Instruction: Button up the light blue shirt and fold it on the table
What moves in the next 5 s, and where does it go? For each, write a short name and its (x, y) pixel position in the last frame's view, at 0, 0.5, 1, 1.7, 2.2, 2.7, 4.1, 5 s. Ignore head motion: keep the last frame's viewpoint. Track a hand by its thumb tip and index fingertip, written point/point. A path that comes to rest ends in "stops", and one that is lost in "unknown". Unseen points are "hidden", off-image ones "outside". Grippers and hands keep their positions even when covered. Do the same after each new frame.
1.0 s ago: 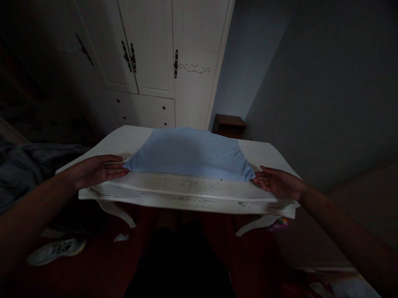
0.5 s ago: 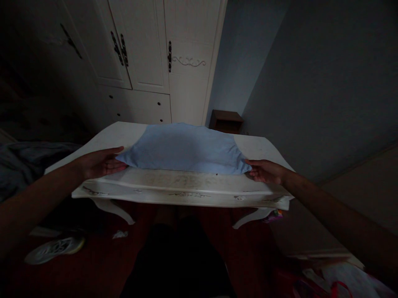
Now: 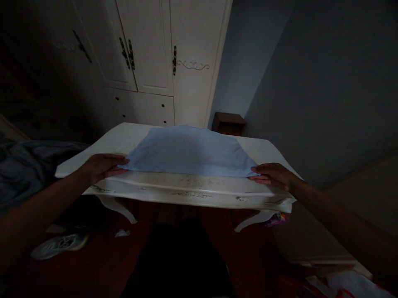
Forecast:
light blue shirt: (188, 152) (187, 164) (172, 168) (165, 161) (176, 160) (191, 148) (227, 158) (231, 163)
left hand: (127, 162)/(125, 159) (116, 174)/(112, 173) (121, 179)/(127, 181) (150, 161)/(141, 150) (169, 165)/(174, 146) (195, 167)/(197, 149) (254, 187)/(265, 182) (219, 178)/(214, 160)
right hand: (251, 171)/(253, 170) (254, 172)/(257, 168) (169, 159)/(171, 163) (128, 140)/(141, 146) (139, 143)/(153, 141) (171, 131)/(171, 130) (234, 143)/(233, 138) (219, 142)/(221, 137)

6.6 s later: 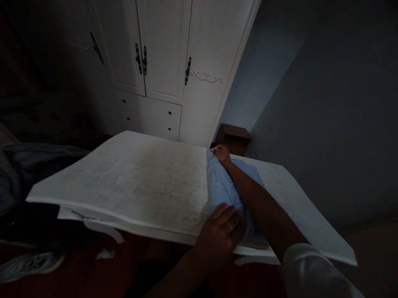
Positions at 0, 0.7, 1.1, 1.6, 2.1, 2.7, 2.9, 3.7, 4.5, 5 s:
light blue shirt: (231, 189) (234, 195) (232, 195) (235, 196) (237, 198) (250, 200) (250, 200) (249, 197) (254, 204) (258, 203)
left hand: (240, 237)/(246, 225) (220, 212)/(216, 212) (210, 220)/(211, 224) (223, 242)/(215, 228) (216, 241)/(216, 227) (247, 239)/(254, 223) (246, 231)/(257, 222) (251, 246)/(256, 227) (247, 176)/(239, 166) (248, 178)/(239, 165)
right hand: (212, 150)/(213, 150) (213, 151)/(213, 149) (213, 151)/(212, 149) (213, 151)/(212, 149) (215, 150)/(214, 149) (221, 156)/(222, 150) (234, 168)/(237, 161) (252, 171)/(253, 175) (284, 227)/(273, 204) (259, 245)/(261, 239)

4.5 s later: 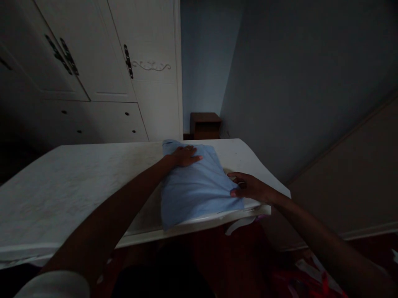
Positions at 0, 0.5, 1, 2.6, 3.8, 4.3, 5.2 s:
right hand: (230, 194)/(225, 177) (201, 219)/(206, 212) (223, 219)/(214, 220) (172, 241)/(163, 237) (175, 166)/(170, 159) (199, 149)/(201, 147) (201, 146)/(206, 149)

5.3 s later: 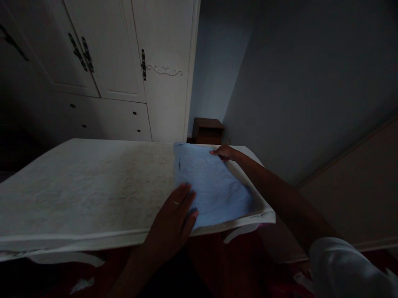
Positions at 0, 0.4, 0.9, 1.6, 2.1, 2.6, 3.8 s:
left hand: (191, 214)/(196, 194) (193, 222)/(203, 202) (187, 246)/(192, 223) (203, 216)/(189, 195) (191, 229)/(188, 208) (185, 239)/(187, 230) (176, 225)/(179, 225)
right hand: (210, 153)/(216, 156) (210, 155)/(219, 156) (213, 152)/(214, 151) (179, 151)/(185, 146) (183, 149)/(189, 146) (184, 147)/(188, 146) (219, 157)/(219, 153)

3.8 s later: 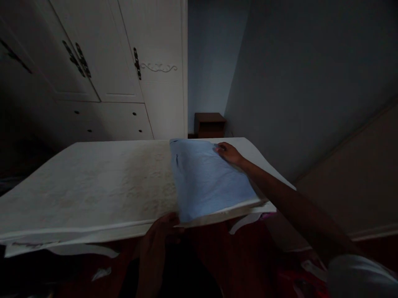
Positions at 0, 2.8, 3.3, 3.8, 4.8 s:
light blue shirt: (208, 178) (232, 174) (238, 172) (238, 167) (238, 167)
right hand: (215, 150)/(216, 146) (243, 144)/(244, 143) (240, 138)/(240, 134) (208, 140)/(209, 136) (237, 150)/(238, 146)

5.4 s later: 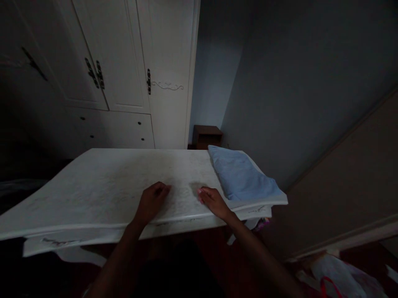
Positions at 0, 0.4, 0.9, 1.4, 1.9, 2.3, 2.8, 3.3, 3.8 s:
left hand: (169, 187)/(166, 194) (158, 188)/(148, 201) stops
right hand: (198, 191)/(200, 202) (191, 196)/(193, 205) stops

